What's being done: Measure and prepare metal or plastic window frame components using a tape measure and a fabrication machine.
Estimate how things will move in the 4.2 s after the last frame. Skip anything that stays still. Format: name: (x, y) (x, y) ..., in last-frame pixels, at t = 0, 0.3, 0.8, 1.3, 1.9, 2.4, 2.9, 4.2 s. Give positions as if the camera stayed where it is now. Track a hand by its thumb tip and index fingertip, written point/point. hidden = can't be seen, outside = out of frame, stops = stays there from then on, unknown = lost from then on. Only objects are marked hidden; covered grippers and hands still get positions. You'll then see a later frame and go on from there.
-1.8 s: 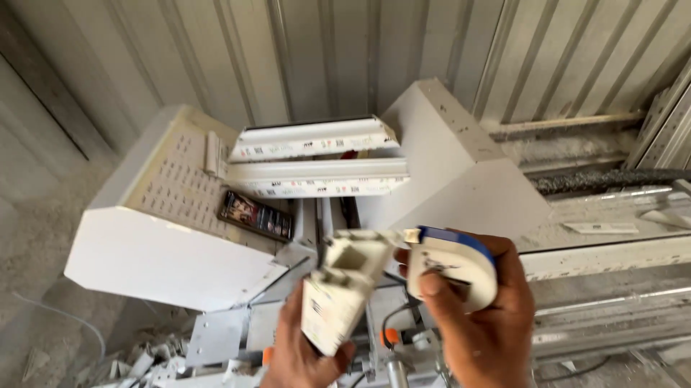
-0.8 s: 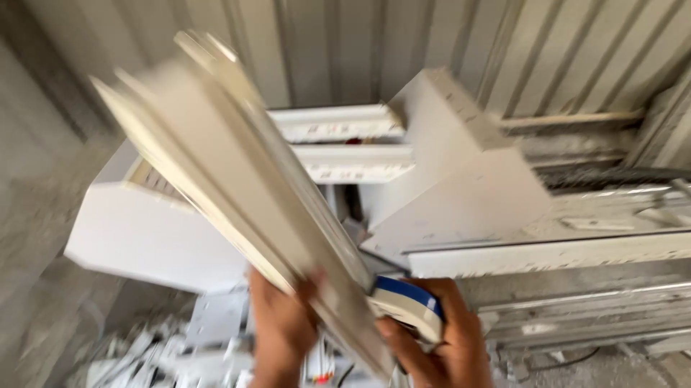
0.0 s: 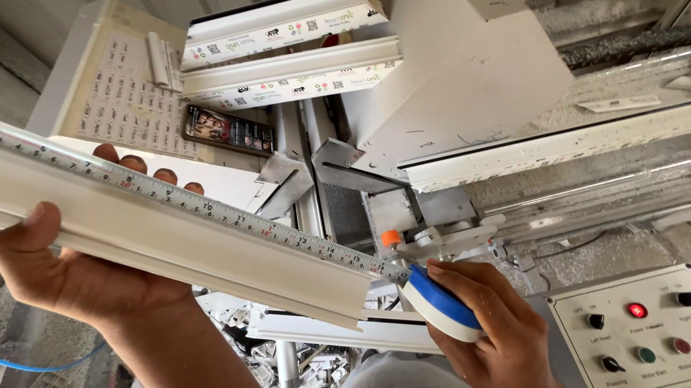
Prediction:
white mitred PVC profile piece: (162, 228) (168, 231) (172, 244) (173, 248) (172, 254) (170, 269) (165, 275) (343, 238)
blue and white tape measure: (442, 304) (442, 301) (443, 301) (443, 300) (444, 299) (438, 292) (434, 286) (400, 208)
left hand: (55, 213)/(63, 146) (58, 217)/(107, 153) (71, 233)/(116, 173) (86, 237)/(93, 180) (94, 253)/(108, 193) (107, 273)/(118, 219) (108, 284)/(122, 228) (384, 288)/(365, 231)
right hand: (422, 313)/(435, 267) (424, 310)/(436, 266) (425, 313)/(438, 267) (427, 310)/(436, 267) (428, 310)/(434, 267) (431, 308)/(431, 262) (428, 303)/(426, 259) (373, 227)/(403, 174)

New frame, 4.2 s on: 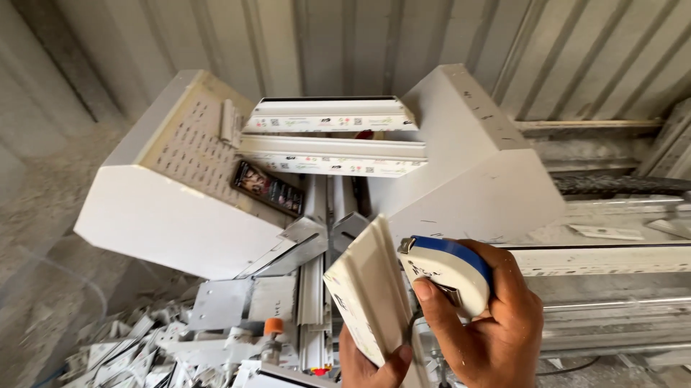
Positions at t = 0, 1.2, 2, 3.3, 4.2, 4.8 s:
white mitred PVC profile piece: (373, 300) (233, 243) (362, 328) outside outside outside
blue and white tape measure: (447, 274) (446, 380) (489, 347) outside outside outside
left hand: (407, 352)/(390, 298) (249, 262)/(245, 230) (387, 354)/(365, 322) outside outside/(242, 387) outside
right hand: (424, 285)/(451, 248) (424, 387)/(445, 348) (466, 354)/(483, 325) outside outside/(369, 379) outside/(352, 384)

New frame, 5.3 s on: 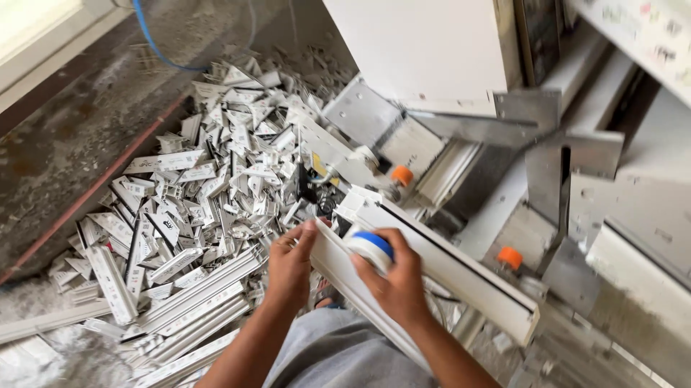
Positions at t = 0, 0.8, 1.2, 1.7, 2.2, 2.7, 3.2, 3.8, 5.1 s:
white mitred PVC profile piece: (362, 291) (347, 291) (375, 278) (374, 285) (353, 277) (353, 276) (359, 279) (347, 279) (347, 276)
blue and white tape measure: (369, 251) (321, 236) (442, 303) outside outside outside outside (533, 383) (538, 383)
left hand: (311, 225)/(324, 224) (304, 216)/(314, 220) (310, 212)/(319, 215) (316, 199)/(320, 197) (306, 189)/(313, 186) (309, 189)/(310, 187) (317, 183)/(317, 182) (296, 190)/(301, 194) (294, 188)/(302, 193)
right hand: (353, 257)/(366, 240) (308, 244)/(324, 227) (429, 312)/(437, 294) outside/(539, 378) outside/(552, 379) outside/(550, 381) outside/(545, 379) outside/(538, 372) outside/(545, 375)

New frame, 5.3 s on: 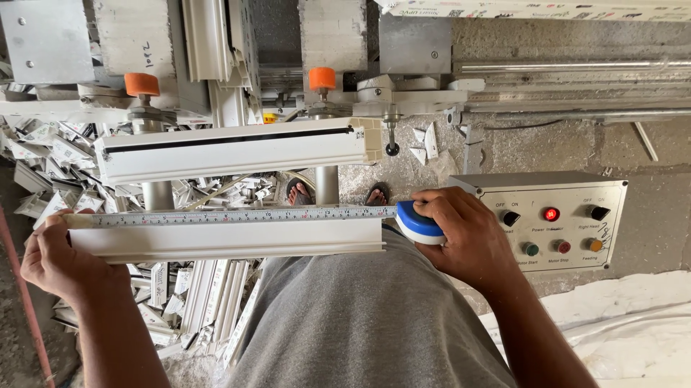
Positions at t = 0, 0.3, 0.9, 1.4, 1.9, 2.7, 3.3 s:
white mitred PVC profile piece: (225, 238) (226, 237) (227, 235) (263, 227) (263, 229) (257, 222) (225, 240)
blue and white tape measure: (420, 222) (420, 223) (418, 226) (426, 224) (422, 231) (399, 228) (438, 224)
left hand: (59, 227)/(69, 223) (59, 228)/(67, 226) (59, 223)/(68, 219) (66, 218)/(81, 214) (68, 221)/(86, 216) (68, 224)/(77, 217) (66, 234)/(77, 240)
right hand: (407, 239)/(421, 212) (409, 239)/(421, 212) (413, 242)/(422, 219) (416, 243)/(427, 209) (412, 246)/(420, 215) (397, 244)/(394, 211) (428, 242)/(441, 216)

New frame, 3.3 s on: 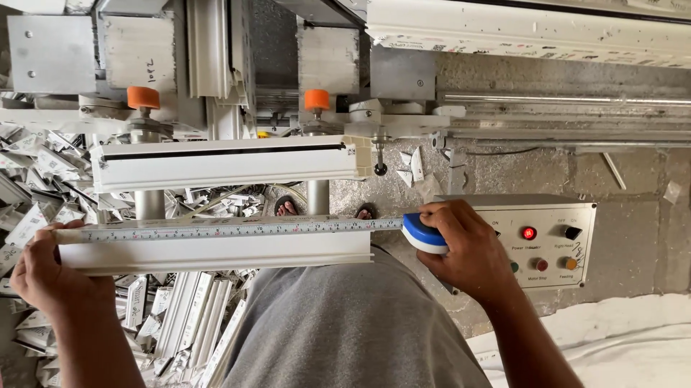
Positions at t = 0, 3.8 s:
white mitred PVC profile piece: (214, 250) (267, 230)
blue and white tape measure: (424, 233) (482, 239)
left hand: (50, 240)/(61, 246) (217, 245)/(229, 200)
right hand: (415, 250)/(427, 224) (510, 247)/(465, 240)

